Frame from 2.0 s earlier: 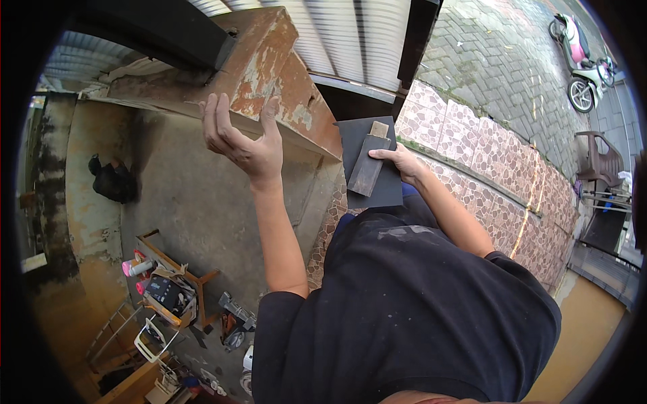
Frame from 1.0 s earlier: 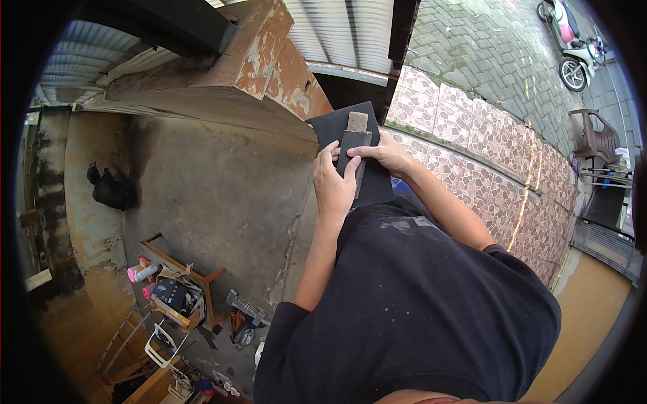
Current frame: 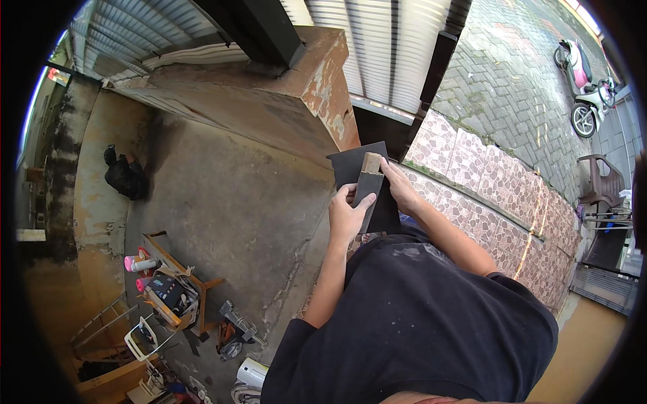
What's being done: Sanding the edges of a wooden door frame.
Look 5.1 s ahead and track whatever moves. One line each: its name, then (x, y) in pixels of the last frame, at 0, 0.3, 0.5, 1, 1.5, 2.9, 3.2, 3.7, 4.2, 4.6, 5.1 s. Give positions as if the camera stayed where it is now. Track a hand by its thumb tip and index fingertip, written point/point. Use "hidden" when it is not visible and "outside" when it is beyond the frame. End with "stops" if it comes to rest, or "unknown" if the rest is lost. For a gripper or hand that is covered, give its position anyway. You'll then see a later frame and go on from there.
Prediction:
flat black sandpaper sheet: (356, 177) (377, 177) (386, 169) (378, 161) (390, 211) (430, 239) stops
small wooden block: (371, 169) (343, 158) (336, 161) (328, 171) (349, 185) (400, 219) (389, 212) (388, 201) (376, 172) (400, 190) (389, 200)
folded dark sandpaper piece: (366, 198) (345, 188) (336, 190) (328, 198) (337, 207) (368, 220) (372, 205) (379, 201) (386, 188) (376, 192) (366, 197)
left hand: (373, 196)/(361, 188) (349, 180)/(348, 178) (338, 180)/(340, 182) (329, 187)/(333, 192) (339, 196)/(338, 193) (374, 205)/(383, 216) (375, 188)/(389, 199) (375, 181)/(390, 192) (370, 175)/(389, 183) (359, 174)/(375, 189) (362, 188)/(360, 188)
right hand: (385, 156)/(371, 161) (383, 151)/(377, 146) (391, 146)/(386, 144) (377, 160)/(374, 153) (399, 211)/(400, 211) (398, 208)/(402, 207) (402, 208)/(397, 200) (387, 203)/(383, 199) (379, 207)/(390, 187) (408, 200)/(416, 184) (393, 203)/(400, 191)

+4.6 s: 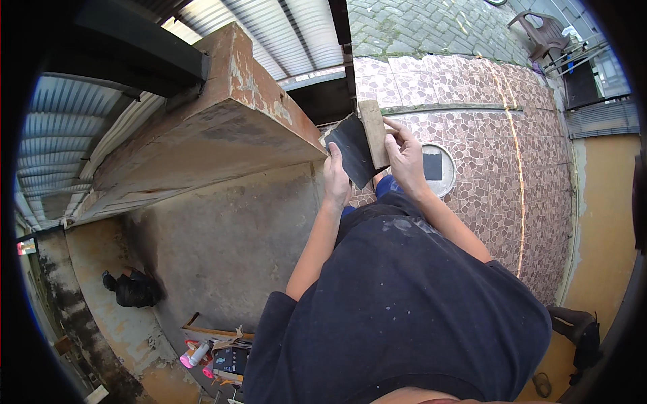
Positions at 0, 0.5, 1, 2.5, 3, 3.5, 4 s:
small wooden block: (374, 133) (370, 148) (346, 167) hidden hidden hidden hidden
folded dark sandpaper piece: (354, 149) (348, 159) (325, 158) (355, 133) (354, 154) (355, 161) (355, 165)
left hand: (328, 143)/(351, 147) (339, 154)/(337, 156) (330, 155)/(333, 161) (358, 133)/(336, 131) (350, 152)/(339, 151) (346, 161)/(333, 162) (345, 165)/(335, 166)
right hand: (387, 137)/(385, 120) (376, 148)/(374, 134) (353, 170)/(358, 155) (374, 121)/(355, 130) (365, 146)/(355, 154) (365, 154)/(350, 159) (369, 154)/(354, 162)

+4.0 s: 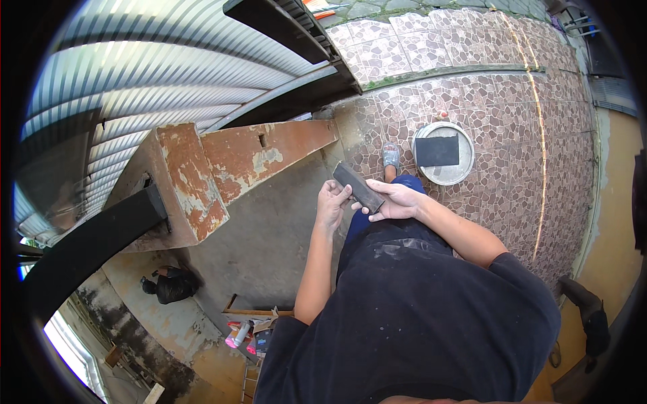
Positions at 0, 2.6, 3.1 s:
folded dark sandpaper piece: (358, 188) (347, 113) (342, 103)
left hand: (348, 186)/(337, 185) (292, 143)/(265, 160) (286, 140)/(276, 161)
right hand: (371, 180)/(356, 190) (346, 113)/(352, 114) (338, 103)/(344, 101)

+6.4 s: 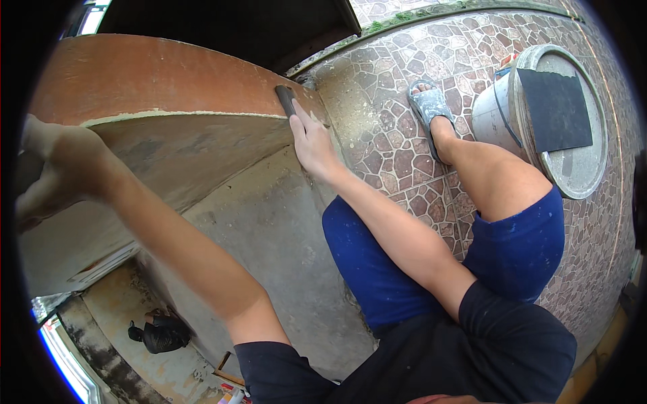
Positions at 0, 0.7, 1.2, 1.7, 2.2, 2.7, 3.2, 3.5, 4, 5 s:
folded dark sandpaper piece: (287, 102) (271, 87) (263, 58) (265, 70) (249, 81) (232, 51) (238, 72) (221, 56) (277, 88) (339, 118)
right hand: (296, 125)/(298, 108) (281, 105)/(283, 90) (275, 69)/(276, 62) (272, 82)/(273, 73) (260, 90)/(259, 79) (247, 60)/(248, 51) (249, 84)/(251, 69) (232, 68)/(236, 59) (291, 97)/(288, 92) (348, 110)/(336, 114)

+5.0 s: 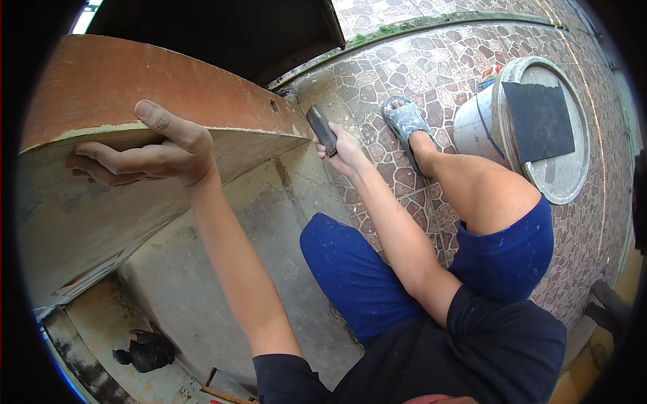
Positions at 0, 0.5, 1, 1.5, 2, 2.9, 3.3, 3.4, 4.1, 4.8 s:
folded dark sandpaper piece: (321, 130) (303, 133) (301, 141) (305, 131) (302, 131) (299, 139) (299, 132) (299, 127) (297, 146) (302, 139)
right hand: (331, 122)/(319, 126) (309, 142)/(308, 131) (309, 143)/(309, 136) (313, 139)/(312, 134) (306, 144)/(307, 137) (304, 148)/(304, 140) (305, 145)/(304, 137) (307, 137)/(306, 128) (303, 154)/(303, 142) (308, 148)/(308, 145)

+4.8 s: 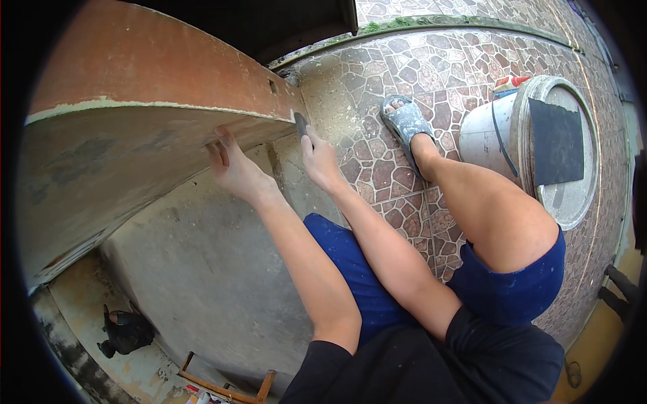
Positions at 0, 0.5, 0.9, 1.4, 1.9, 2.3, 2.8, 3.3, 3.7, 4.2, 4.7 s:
folded dark sandpaper piece: (300, 125) (312, 119) (301, 119) (309, 114) (309, 133) (306, 121) (316, 108) (308, 134) (299, 106) (298, 93) (294, 106)
left hand: (219, 129)/(212, 136) (223, 129)/(213, 140) (231, 125)/(246, 130) (234, 125)/(247, 124) (230, 128)/(239, 127) (227, 127)/(236, 125) (231, 125)/(240, 124) (228, 127)/(239, 127) (228, 127)/(240, 125) (232, 127)/(242, 124) (232, 132)/(241, 129)
right hand: (306, 136)/(306, 132) (317, 126)/(316, 120) (308, 129)/(310, 118) (313, 126)/(316, 118) (311, 137)/(311, 130) (310, 128)/(309, 127) (319, 117)/(318, 111) (316, 144)/(315, 133) (306, 113)/(307, 106) (305, 101)/(307, 95) (300, 106)/(301, 99)

